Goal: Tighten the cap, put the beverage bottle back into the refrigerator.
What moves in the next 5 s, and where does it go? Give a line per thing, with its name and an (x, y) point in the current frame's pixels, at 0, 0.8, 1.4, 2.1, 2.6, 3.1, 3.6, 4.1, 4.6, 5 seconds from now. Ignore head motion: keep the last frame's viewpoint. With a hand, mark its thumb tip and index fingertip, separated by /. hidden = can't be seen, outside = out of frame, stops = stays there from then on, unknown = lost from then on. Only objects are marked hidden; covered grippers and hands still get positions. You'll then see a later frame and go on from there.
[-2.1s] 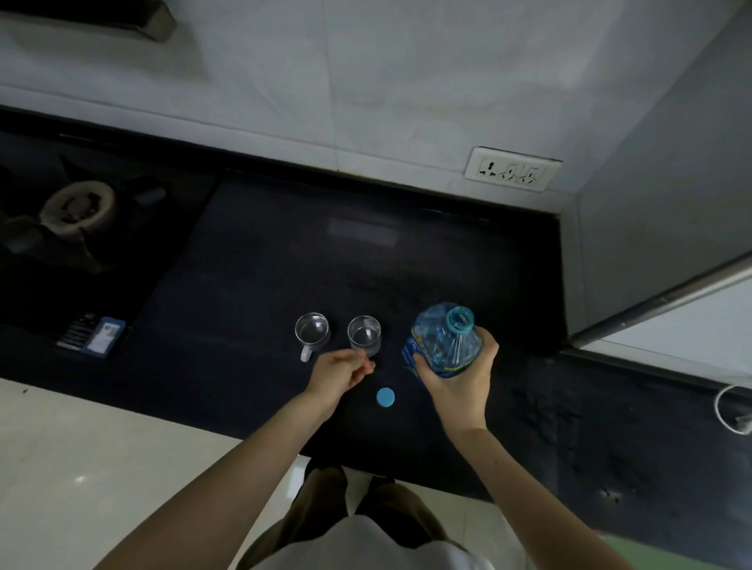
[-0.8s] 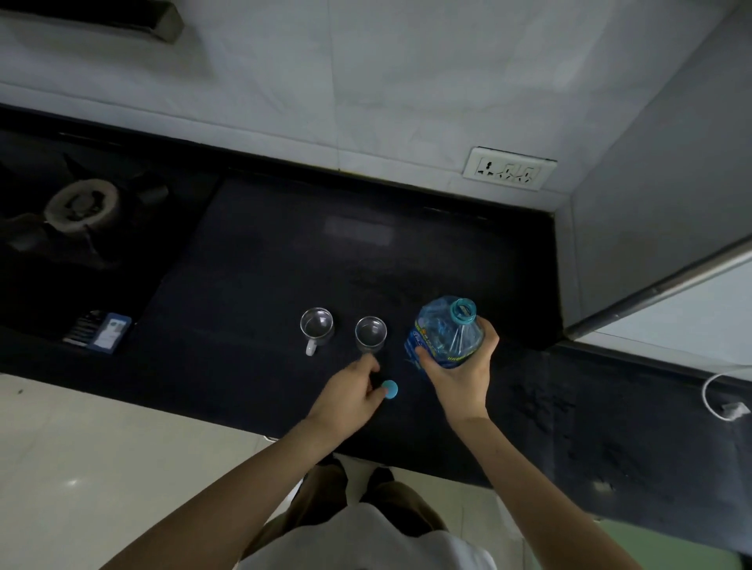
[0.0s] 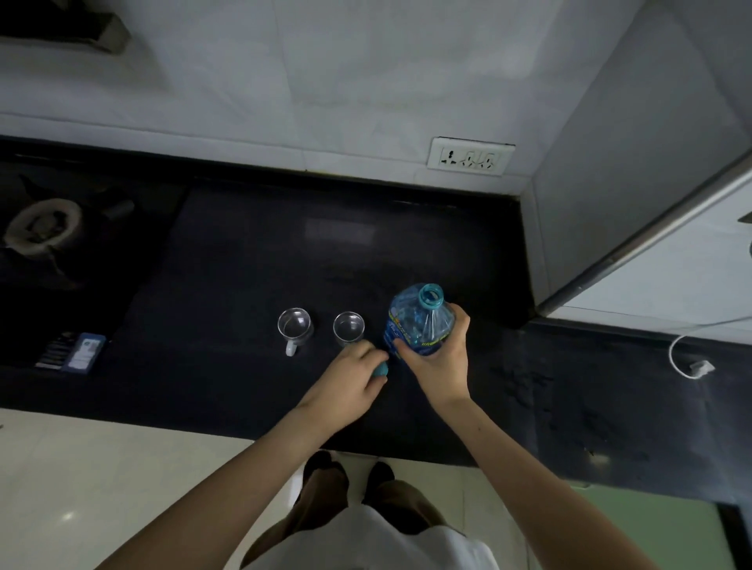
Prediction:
light blue bottle cap: (380, 369) (431, 297) stops
left hand: (386, 373)/(390, 350) (441, 305)/(448, 280) (447, 308)/(443, 283) (447, 301)/(451, 273) (438, 304)/(449, 279) (435, 307)/(454, 274) (439, 306)/(446, 281) (442, 304)/(447, 277) (433, 317)/(455, 280) (445, 305)/(442, 279)
right hand: (395, 344)/(440, 305) (398, 353)/(435, 306) (403, 339)/(434, 290) (406, 335)/(432, 288) (406, 336)/(433, 289) (404, 336)/(432, 288) (405, 337)/(433, 289) (405, 336)/(433, 288) (404, 336)/(428, 291) (405, 336)/(434, 288)

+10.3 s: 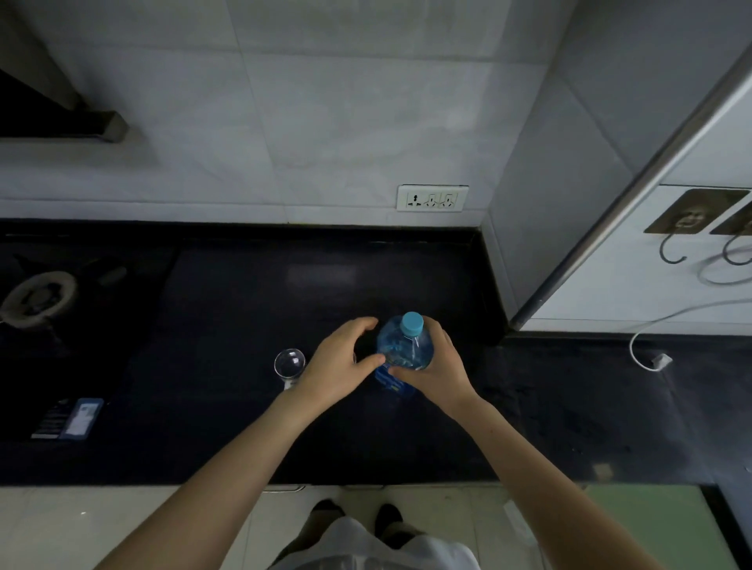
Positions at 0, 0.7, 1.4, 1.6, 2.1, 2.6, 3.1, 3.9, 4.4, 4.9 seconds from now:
blue beverage bottle: (403, 354) (432, 301) (197, 395) (57, 555) hidden hidden hidden hidden hidden hidden
light blue bottle cap: (411, 323) (441, 252) (157, 310) outside hidden hidden hidden hidden hidden hidden
left hand: (383, 356)/(377, 318) (368, 363)/(362, 327) (218, 454)/(163, 420) outside unknown
right hand: (390, 369)/(412, 319) (421, 315)/(440, 256) (179, 440)/(143, 343) outside unknown

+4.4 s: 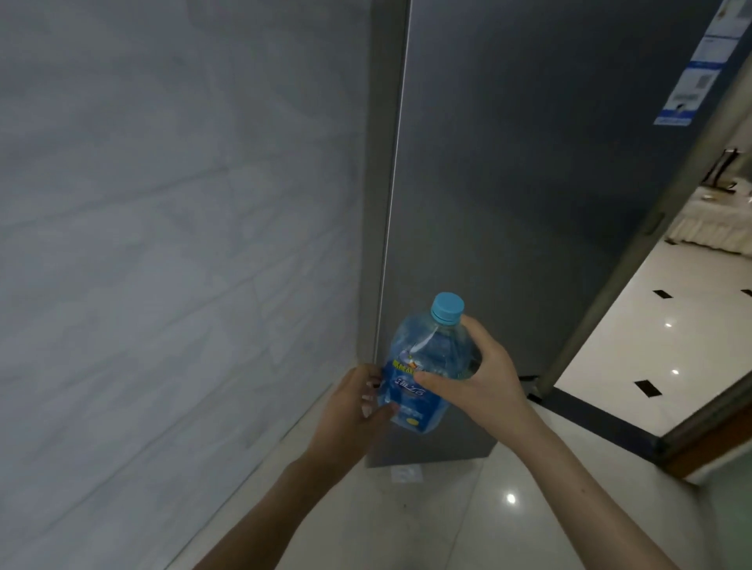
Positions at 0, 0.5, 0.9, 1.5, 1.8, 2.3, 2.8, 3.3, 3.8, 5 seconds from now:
blue beverage bottle: (428, 369) (445, 292) (439, 276) (433, 262) (440, 270) (479, 277) (525, 295) (569, 324) outside outside
light blue bottle cap: (447, 308) (459, 249) (467, 240) (474, 227) (484, 233) (527, 234) (577, 250) (640, 274) outside outside
grey upper refrigerator door: (535, 188) (535, 188) (535, 188) (535, 188) (534, 182) (523, 182) (538, 188) (571, 221) (747, 304) outside
left hand: (392, 401)/(387, 376) (417, 322)/(415, 302) (411, 299)/(414, 284) (402, 223)/(384, 194) (401, 220)/(387, 211) (410, 219)/(389, 214) (435, 250)/(399, 227) (473, 294)/(468, 265) (639, 385)/(635, 292) outside
right hand: (419, 377)/(436, 322) (438, 294)/(451, 255) (427, 275)/(453, 244) (428, 263)/(458, 240) (436, 271)/(463, 247) (474, 275)/(507, 251) (518, 296)/(549, 269) (567, 325)/(602, 293) outside outside

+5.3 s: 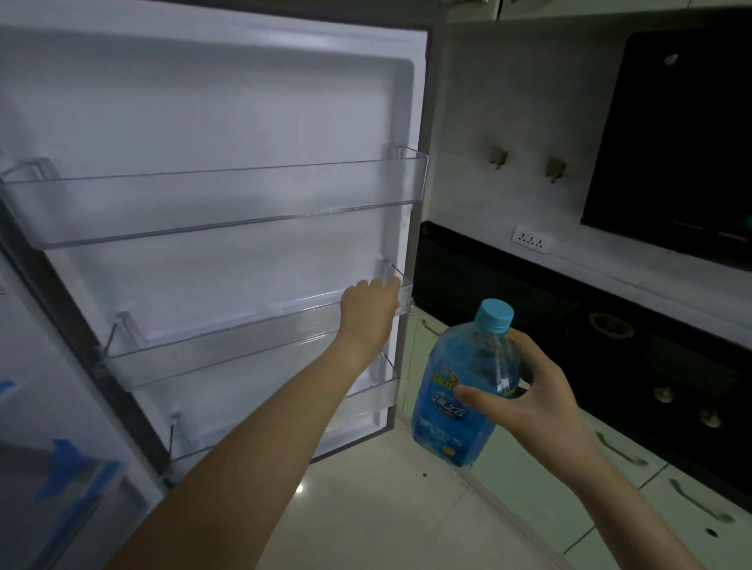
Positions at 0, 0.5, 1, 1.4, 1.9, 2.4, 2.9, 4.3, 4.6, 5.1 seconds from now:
blue beverage bottle: (465, 387) (441, 370) (372, 397) (154, 511) outside outside outside outside outside outside
light blue bottle cap: (493, 315) (460, 298) (382, 326) (78, 440) outside outside outside outside outside outside
grey upper refrigerator door: (241, 253) (245, 262) (263, 299) stops
left hand: (384, 314)/(383, 296) (397, 297)/(398, 278) (370, 462)/(313, 392) outside outside outside outside outside outside outside
right hand: (456, 391)/(479, 333) (432, 371)/(451, 317) (371, 427)/(369, 355) outside/(75, 503) outside outside outside outside outside outside

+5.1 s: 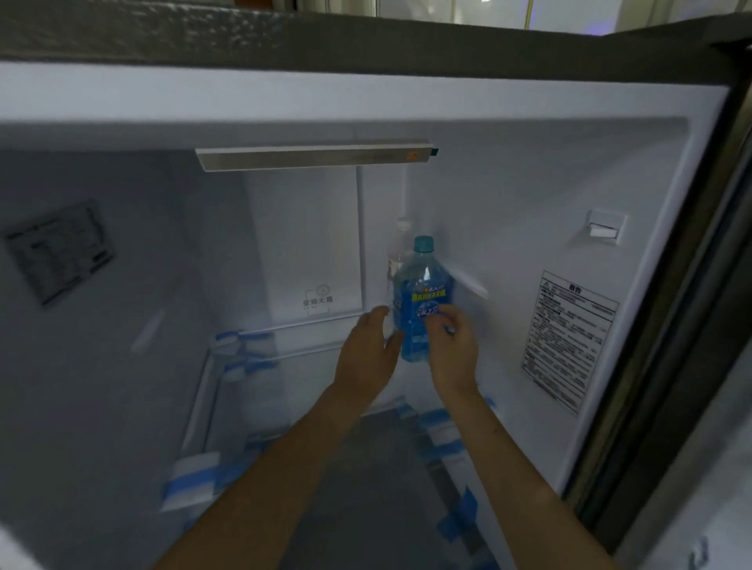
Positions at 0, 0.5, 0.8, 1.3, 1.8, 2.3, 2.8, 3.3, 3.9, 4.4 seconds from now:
grey upper refrigerator door: (711, 482) (711, 482) (711, 482) (711, 482) (711, 482) outside outside outside outside outside
left hand: (400, 332)/(391, 310) (307, 551)/(316, 485) outside outside unknown
right hand: (433, 319)/(436, 309) (386, 525)/(394, 470) outside outside unknown

